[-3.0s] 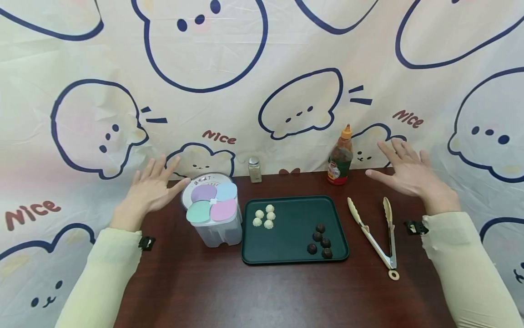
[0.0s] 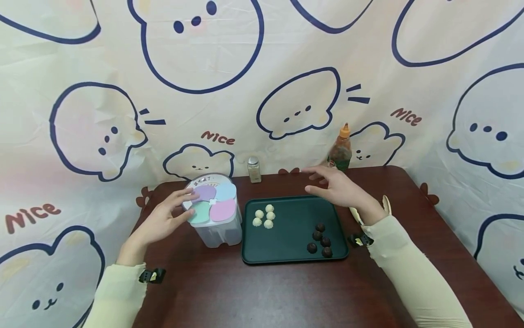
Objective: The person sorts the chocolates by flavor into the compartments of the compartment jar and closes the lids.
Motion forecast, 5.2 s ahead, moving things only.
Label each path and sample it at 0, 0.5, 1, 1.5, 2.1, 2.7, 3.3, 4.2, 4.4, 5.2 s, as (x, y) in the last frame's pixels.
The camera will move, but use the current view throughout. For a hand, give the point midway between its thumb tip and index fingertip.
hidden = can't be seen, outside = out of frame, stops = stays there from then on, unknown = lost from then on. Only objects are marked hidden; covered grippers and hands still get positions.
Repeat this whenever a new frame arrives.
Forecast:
left hand: (192, 204) (196, 208) (197, 210) (196, 212) (197, 214) (197, 215) (198, 214) (198, 215) (198, 216) (204, 214)
right hand: (299, 180) (283, 186) (267, 194) (254, 201) (241, 206) (231, 209) (226, 211) (223, 209) (222, 206) (222, 203)

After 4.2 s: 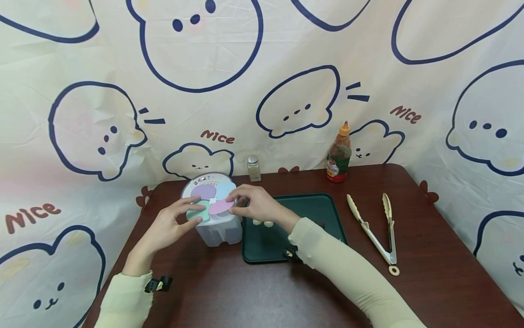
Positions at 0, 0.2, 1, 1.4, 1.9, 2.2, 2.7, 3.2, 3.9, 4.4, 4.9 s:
pink jar lid: (222, 207) (221, 205) (220, 204) (220, 204) (220, 203) (220, 202) (218, 200) (216, 198) (214, 195) stops
right hand: (223, 207) (222, 205) (222, 202) (222, 202) (223, 201) (225, 199) (237, 195) (250, 191) (274, 188) (298, 187) (320, 189)

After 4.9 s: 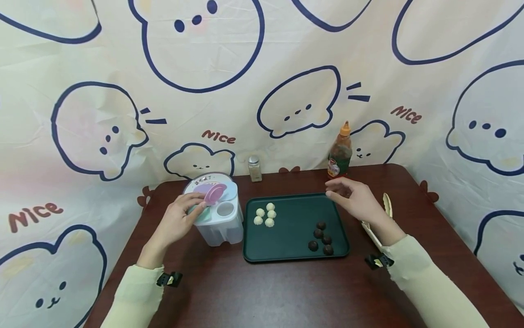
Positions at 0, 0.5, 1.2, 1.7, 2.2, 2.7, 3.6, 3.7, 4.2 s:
metal tongs with cream tips: (375, 237) (375, 237) (375, 237) (375, 237) (382, 234) (384, 232) (382, 229) (385, 228) (385, 221)
right hand: (321, 189) (346, 198) (369, 211) (374, 220) (377, 229) (376, 231) (380, 229) (381, 228) (382, 222)

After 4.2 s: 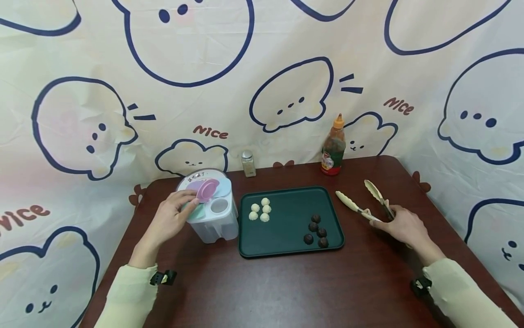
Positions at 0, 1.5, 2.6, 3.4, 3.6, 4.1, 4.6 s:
metal tongs with cream tips: (378, 217) (370, 214) (357, 220) (354, 217) (350, 214) (338, 208) (321, 202)
dark chocolate ball: (316, 218) (316, 218) (315, 217) (313, 211) (311, 207) (298, 201) (279, 194)
right hand: (376, 214) (366, 216) (354, 224) (351, 220) (348, 218) (336, 211) (319, 206)

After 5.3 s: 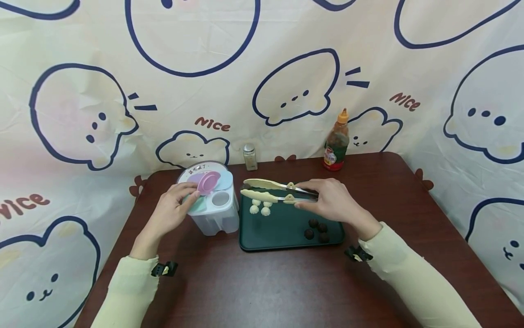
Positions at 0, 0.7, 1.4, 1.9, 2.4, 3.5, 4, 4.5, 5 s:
metal tongs with cream tips: (292, 193) (267, 196) (265, 196) (265, 195) (267, 196) (325, 198) (342, 207) (351, 214) (353, 218)
dark chocolate ball: (247, 187) (222, 193) (220, 194) (221, 193) hidden hidden hidden hidden hidden
right hand: (290, 196) (265, 198) (263, 198) (263, 198) (266, 198) (323, 202) (339, 209) (350, 216) (352, 221)

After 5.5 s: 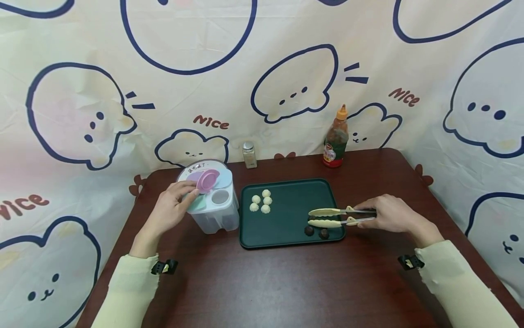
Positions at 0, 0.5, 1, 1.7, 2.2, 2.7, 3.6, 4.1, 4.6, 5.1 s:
metal tongs with cream tips: (352, 216) (352, 212) (343, 202) (313, 188) (284, 187) (267, 190) (272, 187) (303, 188) (333, 193) (356, 202)
dark chocolate ball: (313, 218) (312, 212) (301, 200) (269, 184) (240, 185) (222, 190) hidden hidden hidden hidden
right hand: (350, 218) (351, 215) (340, 206) (312, 191) (283, 190) (264, 194) (270, 190) (302, 191) (331, 196) (354, 206)

